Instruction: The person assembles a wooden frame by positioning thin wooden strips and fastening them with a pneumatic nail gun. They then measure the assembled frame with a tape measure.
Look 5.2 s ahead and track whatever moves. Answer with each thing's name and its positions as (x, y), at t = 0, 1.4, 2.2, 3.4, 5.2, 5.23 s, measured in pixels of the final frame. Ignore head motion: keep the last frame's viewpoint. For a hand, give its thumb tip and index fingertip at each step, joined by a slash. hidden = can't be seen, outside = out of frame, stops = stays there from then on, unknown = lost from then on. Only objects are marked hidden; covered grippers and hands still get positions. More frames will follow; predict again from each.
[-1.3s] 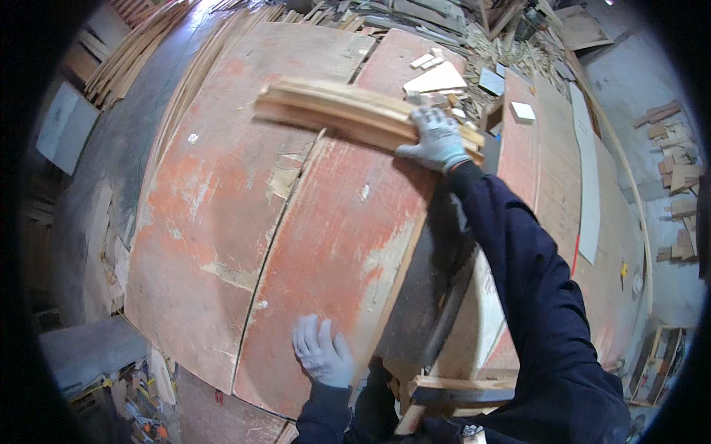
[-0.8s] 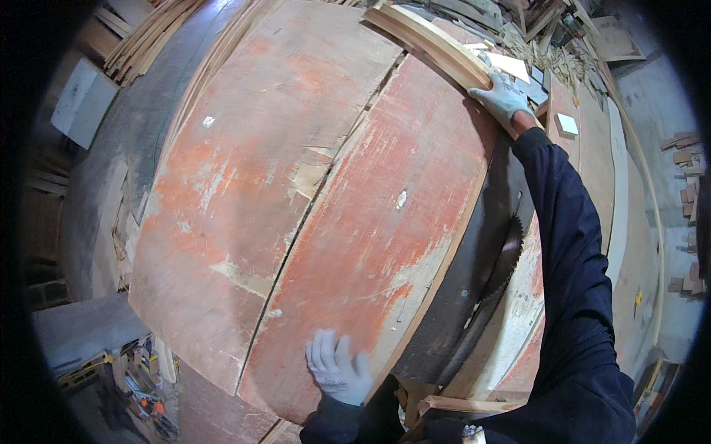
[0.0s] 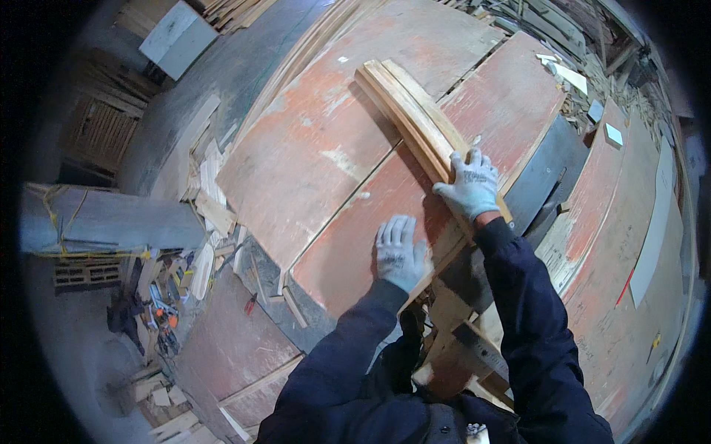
bundle of wooden strips: (424, 133) (360, 244) (305, 226) stops
red pencil: (624, 286) (624, 286) (624, 286) (623, 289) (636, 263) (636, 263)
left hand: (423, 243)/(413, 221) (406, 308)/(402, 302) (316, 262)/(309, 255) (613, 307)/(610, 301) unknown
right hand: (440, 187)/(457, 156) (393, 275)/(408, 264) (557, 364)/(555, 363) (571, 394)/(567, 397) (578, 430)/(580, 428) (577, 435)/(579, 433)

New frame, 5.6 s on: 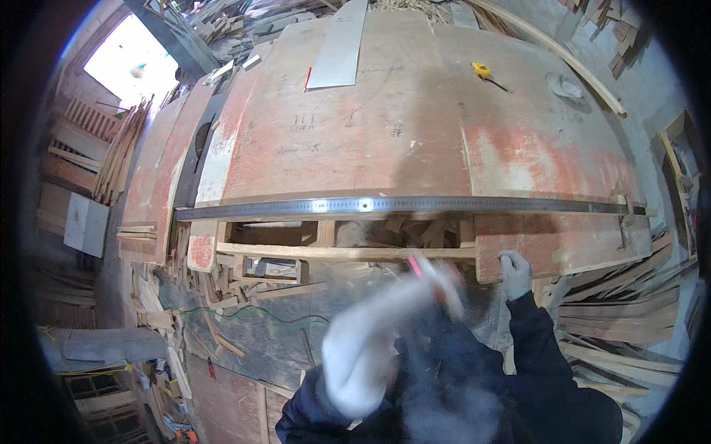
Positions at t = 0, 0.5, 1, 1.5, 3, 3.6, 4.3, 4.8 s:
yellow tape measure: (481, 70) (481, 70) (473, 70) (396, 76) (396, 76) (396, 76) (396, 76) (389, 80)
lit cigarette: (444, 289) (391, 173) (391, 182) (392, 168) outside hidden hidden hidden
left hand: (393, 352)/(416, 284) (407, 187)/(398, 172) (407, 195)/(398, 179) (412, 182)/(397, 167) outside unknown
right hand: (504, 257)/(501, 256) (505, 108)/(513, 101) (468, 75)/(478, 67) (414, 96)/(412, 89) (429, 168)/(428, 163) (437, 179)/(437, 177) (406, 130)/(411, 117) (388, 88)/(396, 70)

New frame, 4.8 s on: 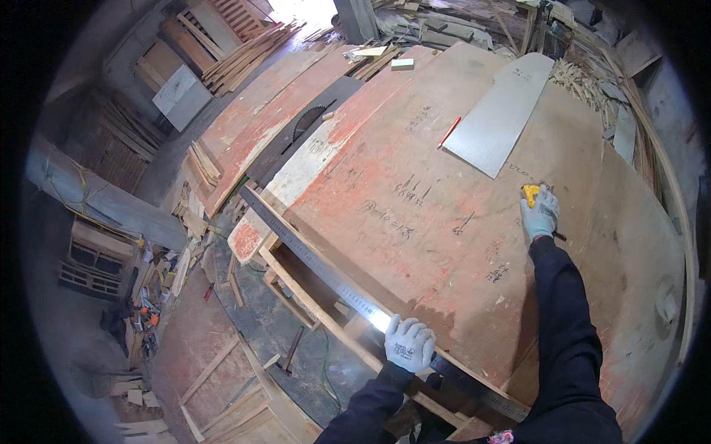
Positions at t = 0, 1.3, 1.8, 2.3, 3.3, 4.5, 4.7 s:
yellow tape measure: (531, 194) outside outside outside outside outside outside
left hand: (432, 338)/(431, 334) outside outside outside (269, 427)/(271, 427) (293, 432)/(296, 433) (293, 433)/(296, 434)
right hand: (525, 201)/(545, 186) outside outside outside outside outside outside

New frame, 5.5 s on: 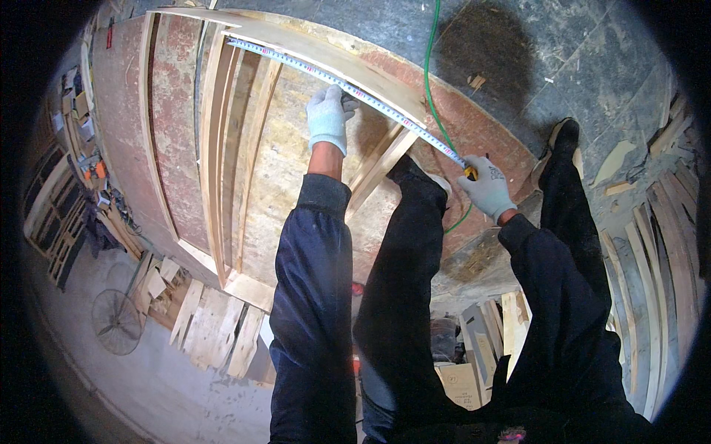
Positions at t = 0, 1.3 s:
yellow tape measure: (470, 172) (574, 319)
left hand: (336, 84)/(345, 87) (482, 194)/(486, 200)
right hand: (461, 178)/(465, 161) (567, 313)/(574, 305)

